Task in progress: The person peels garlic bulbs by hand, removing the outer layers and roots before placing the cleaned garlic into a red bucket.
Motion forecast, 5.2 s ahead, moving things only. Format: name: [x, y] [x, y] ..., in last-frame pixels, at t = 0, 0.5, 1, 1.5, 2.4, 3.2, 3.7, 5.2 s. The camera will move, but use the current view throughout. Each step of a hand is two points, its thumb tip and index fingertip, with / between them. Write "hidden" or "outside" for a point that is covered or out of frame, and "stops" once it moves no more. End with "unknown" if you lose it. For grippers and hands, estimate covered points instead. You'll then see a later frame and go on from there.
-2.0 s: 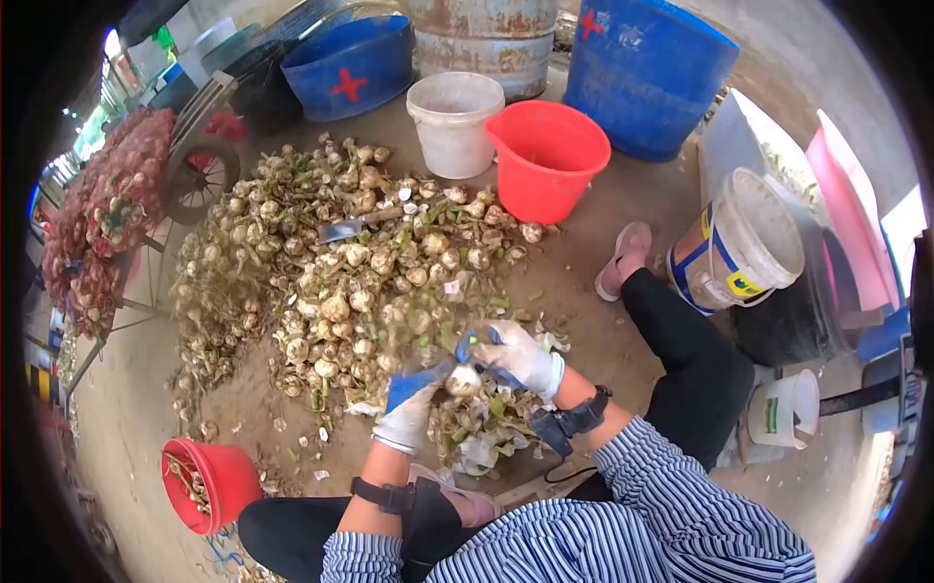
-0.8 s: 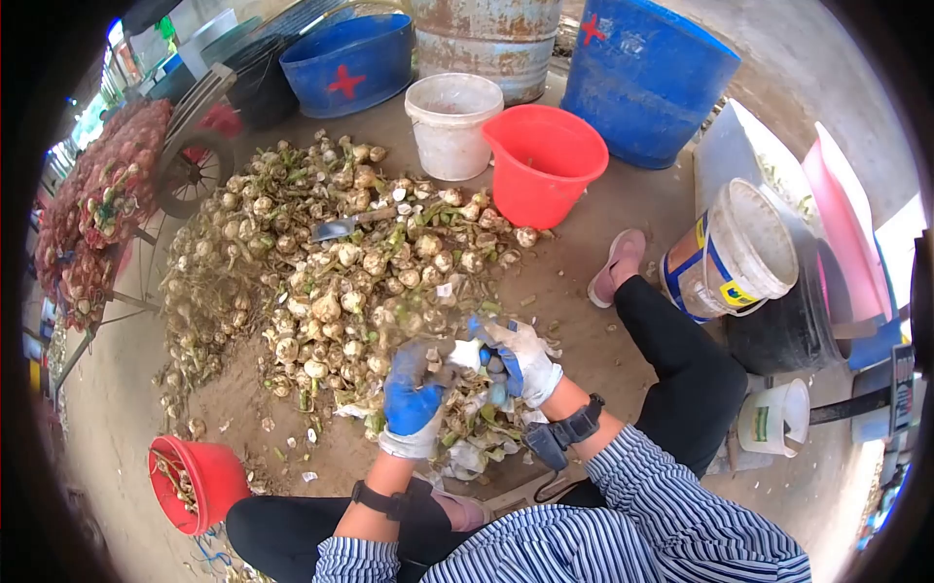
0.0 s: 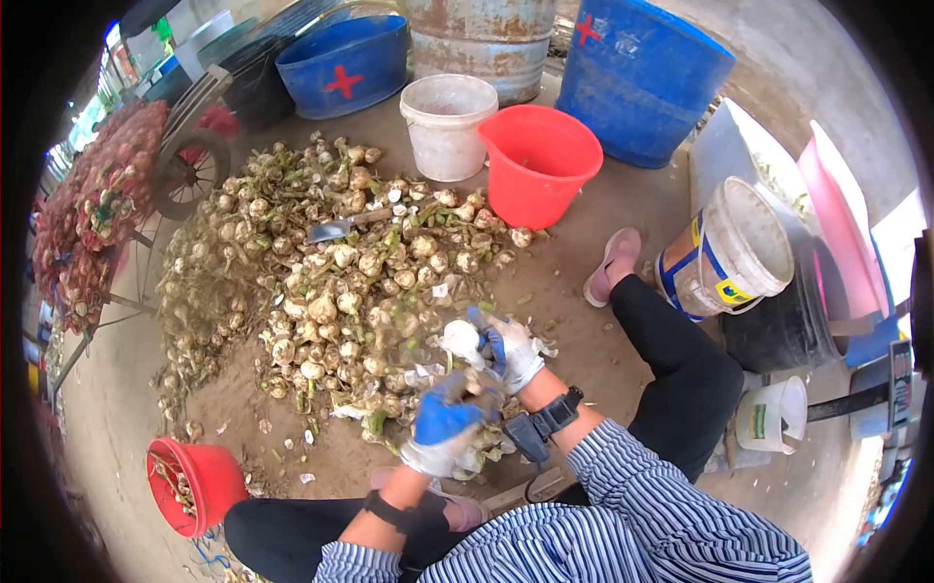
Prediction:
garlic bulb: [461, 340] [557, 144] hidden hidden hidden hidden hidden hidden
garlic bulb: hidden hidden [409, 343] [413, 360] [446, 355] [459, 383] [488, 338] hidden
small blue-handled knife: [496, 335] [497, 307] [456, 370] [444, 369] [474, 366] [482, 373] [506, 373] [436, 378]
left hand: [483, 398]/[481, 384] [467, 414]/[453, 400] [416, 379]/[401, 357] [427, 375]/[405, 346] [434, 365]/[417, 341] [432, 369]/[447, 359] [446, 423]/[452, 406] [431, 372]/[402, 332]
right hand: [481, 308]/[470, 316] [479, 248]/[469, 249] [424, 335]/[421, 327] [440, 344]/[427, 344] [461, 342]/[463, 347] [464, 349]/[467, 359] [515, 304]/[505, 317] [435, 358]/[428, 361]

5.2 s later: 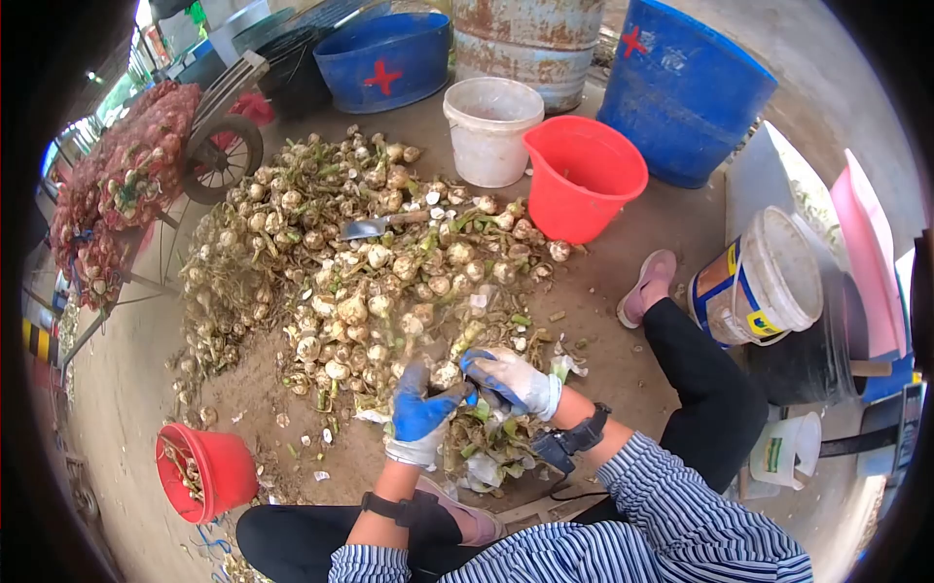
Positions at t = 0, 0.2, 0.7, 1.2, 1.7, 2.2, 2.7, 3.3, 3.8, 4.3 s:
garlic bulb: [445, 375] [453, 375] [476, 384] [451, 371] [494, 388] [507, 356] [498, 381] [508, 316] hidden hidden
garlic bulb: hidden hidden hidden hidden hidden hidden hidden hidden [425, 365] [437, 384]
small blue-handled knife: [471, 396] [496, 399] [511, 396] [492, 390] [516, 394] [537, 397] [518, 409] [528, 365] [496, 382] [463, 397]
left hand: [467, 390]/[440, 347] [469, 395]/[454, 361] [484, 395]/[466, 360] [421, 363]/[466, 361] [471, 393]/[467, 378] [487, 402]/[477, 398] [475, 396]/[476, 377] [497, 426]/[497, 410] [441, 404]/[426, 392] [450, 394]/[434, 361]
right hand: [473, 377]/[464, 378] [489, 370]/[484, 379] [493, 363]/[496, 371] [500, 362]/[489, 366] [502, 361]/[499, 361] [537, 340]/[524, 340] [513, 354]/[504, 359] [543, 301]/[530, 303] [431, 376]/[427, 370] [461, 370]/[449, 374]

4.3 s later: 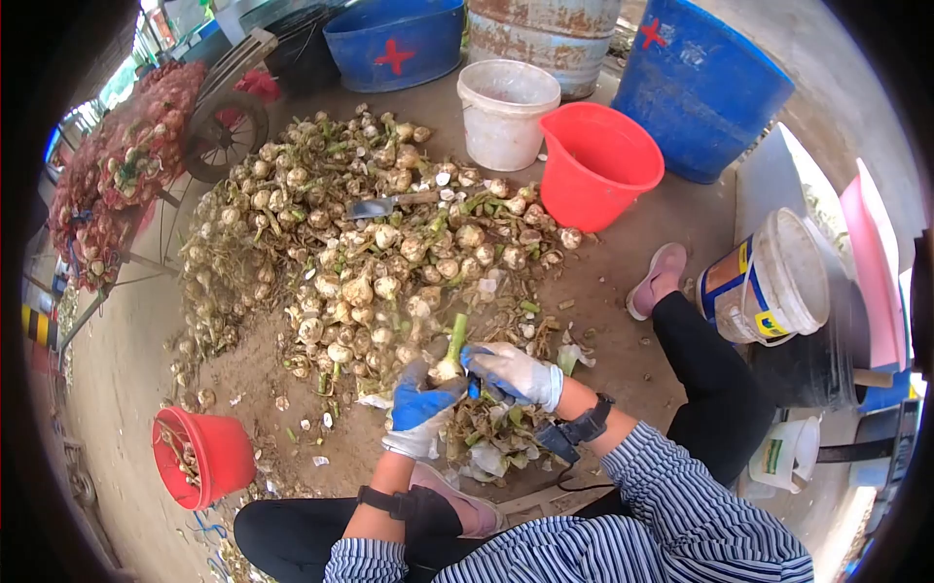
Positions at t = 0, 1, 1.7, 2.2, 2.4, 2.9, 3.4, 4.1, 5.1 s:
garlic bulb: [447, 372] [490, 362] [501, 389] [541, 343] [518, 363] [605, 138] hidden hidden hidden
garlic bulb: hidden hidden hidden hidden hidden hidden [477, 326] [466, 359] [479, 365]
small blue-handled knife: [474, 386] [515, 381] [531, 388] [550, 384] [535, 403] hidden hidden [510, 386] [520, 372]
left hand: [460, 382]/[444, 347] [488, 371]/[470, 344] [484, 373]/[488, 362] [488, 421]/[486, 407] [504, 374]/[503, 354] [489, 389]/[493, 381] [466, 355]/[454, 345] [481, 381]/[462, 340] [486, 364]/[483, 351]
right hand: [473, 358]/[460, 362] [507, 352]/[507, 360] [517, 342]/[518, 358] [564, 319]/[554, 326] [543, 329]/[531, 333] [522, 239]/[529, 237] [481, 335]/[483, 319] [502, 358]/[503, 371] [517, 347]/[511, 349]

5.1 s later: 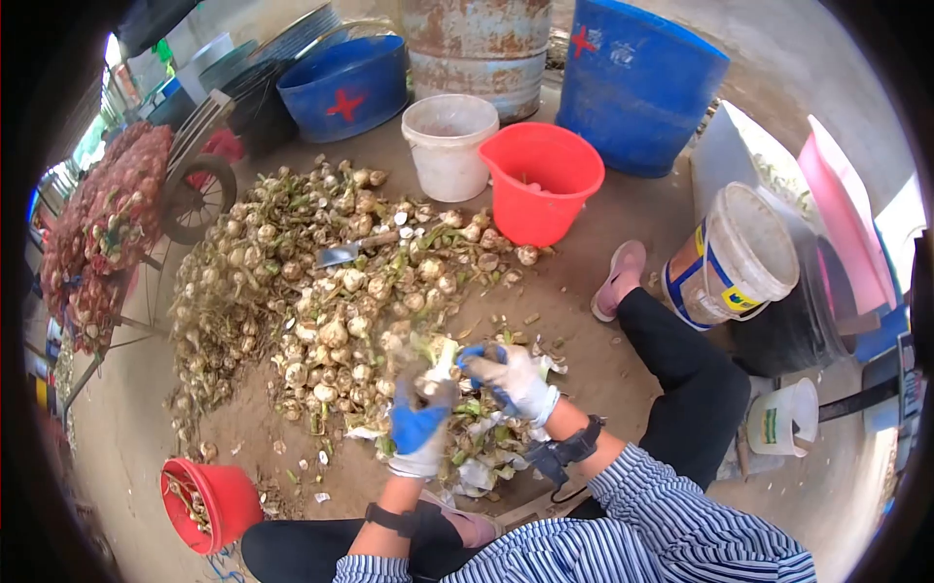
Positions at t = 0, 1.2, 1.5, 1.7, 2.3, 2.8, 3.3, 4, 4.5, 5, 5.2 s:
garlic bulb: [436, 382] [468, 308] [441, 110] hidden hidden hidden hidden hidden hidden hidden hidden
garlic bulb: hidden hidden hidden [431, 343] [418, 381] [435, 386] [448, 380] [446, 376] [479, 355] [482, 336] [520, 174]
small blue-handled knife: [474, 383] [503, 351] [487, 363] [476, 370] [443, 394] [472, 405] [474, 397] [491, 393] [503, 390] [510, 371] [540, 271]
left hand: [441, 379]/[439, 369] [492, 418]/[494, 411] [476, 428]/[477, 414] [452, 411]/[456, 397] [425, 385]/[414, 364] [445, 395]/[433, 363] [447, 383]/[443, 359] [457, 381]/[437, 354] [473, 424]/[468, 418] [464, 392]/[465, 387] [486, 417]/[478, 401]
right hand: [467, 361]/[464, 364] [492, 293]/[483, 300] [436, 298]/[434, 292] [441, 350]/[433, 341] [446, 366]/[432, 366] [464, 385]/[455, 388] [466, 365]/[462, 370] [468, 348]/[462, 351] [500, 329]/[500, 341] [508, 307]/[503, 322] [549, 217]/[532, 220]

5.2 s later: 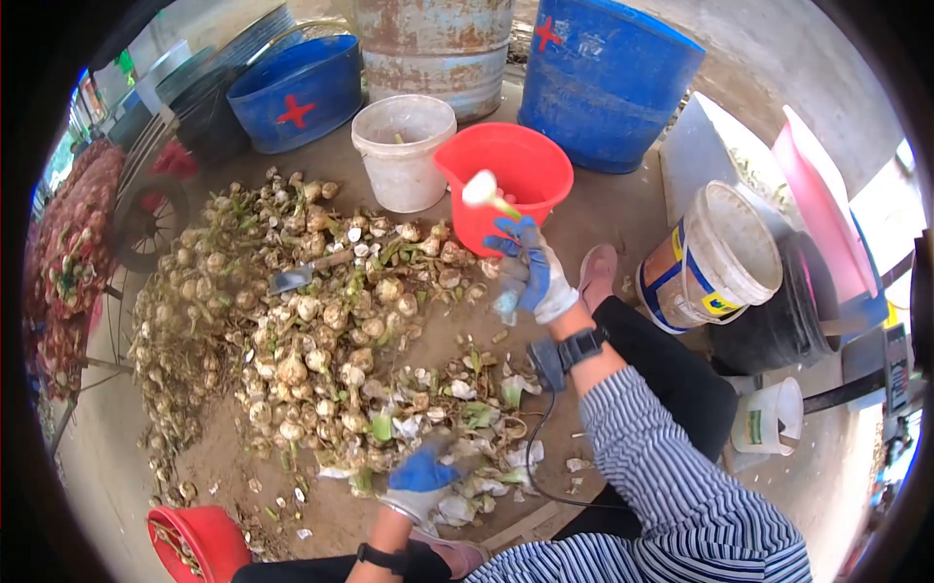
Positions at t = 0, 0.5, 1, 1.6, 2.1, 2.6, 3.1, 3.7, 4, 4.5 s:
garlic bulb: [490, 267] [486, 263] [366, 415] [393, 456] [397, 442] [396, 441] [452, 399] [437, 409] [430, 399] [391, 229]
small blue-handled knife: [506, 300] [451, 363] [390, 430] [435, 470] hidden hidden hidden [475, 434] [465, 443] [448, 331]
left hand: [459, 459]/[449, 441] [434, 435]/[436, 421] [360, 418]/[372, 401] [416, 466]/[389, 424] [402, 451]/[388, 425] [404, 441]/[399, 420] [438, 476]/[438, 472] [461, 502]/[452, 485] [437, 482]/[425, 454] [447, 479]/[446, 459]
right hand: [515, 238]/[496, 243] [482, 275]/[491, 263] [405, 402]/[390, 384] [417, 447]/[419, 453] [423, 423]/[418, 419] [431, 407]/[427, 408] [471, 360]/[466, 373] [461, 367]/[455, 378] [460, 366]/[454, 384] [446, 268]/[421, 269]

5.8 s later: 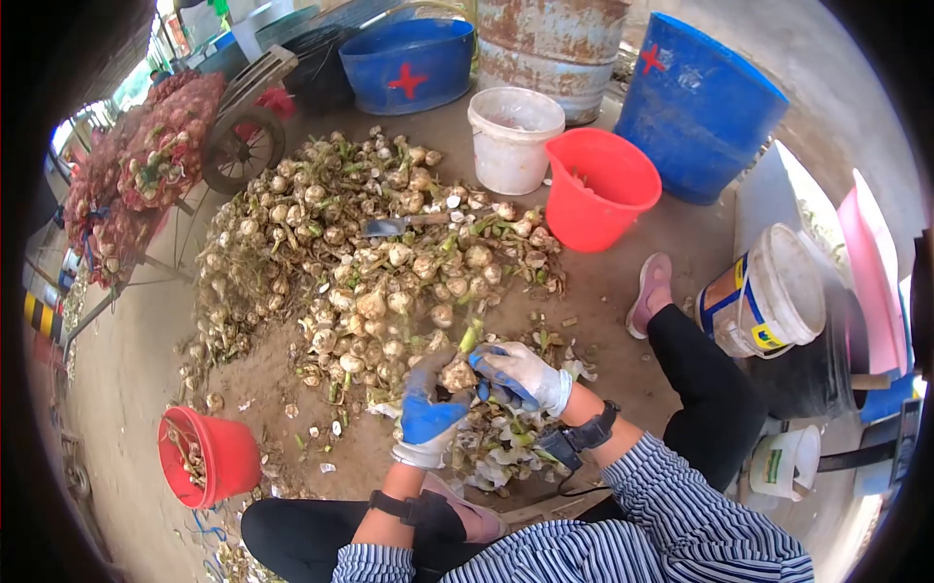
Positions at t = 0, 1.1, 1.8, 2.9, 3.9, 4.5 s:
garlic bulb: [455, 376] [477, 359] [494, 376] [490, 438] [545, 340] [523, 342]
small blue-handled knife: [483, 389] [510, 383] hidden hidden [566, 384] [557, 389]
left hand: [465, 387]/[444, 349] [474, 379]/[467, 352] [483, 382]/[482, 358] [449, 427]/[456, 409] [500, 441]/[486, 425] [528, 370]/[517, 330]
right hand: [479, 359]/[470, 369] [503, 357]/[499, 359] [521, 356]/[513, 352] [518, 408]/[514, 410] [575, 307]/[571, 316] [565, 322]/[555, 321]

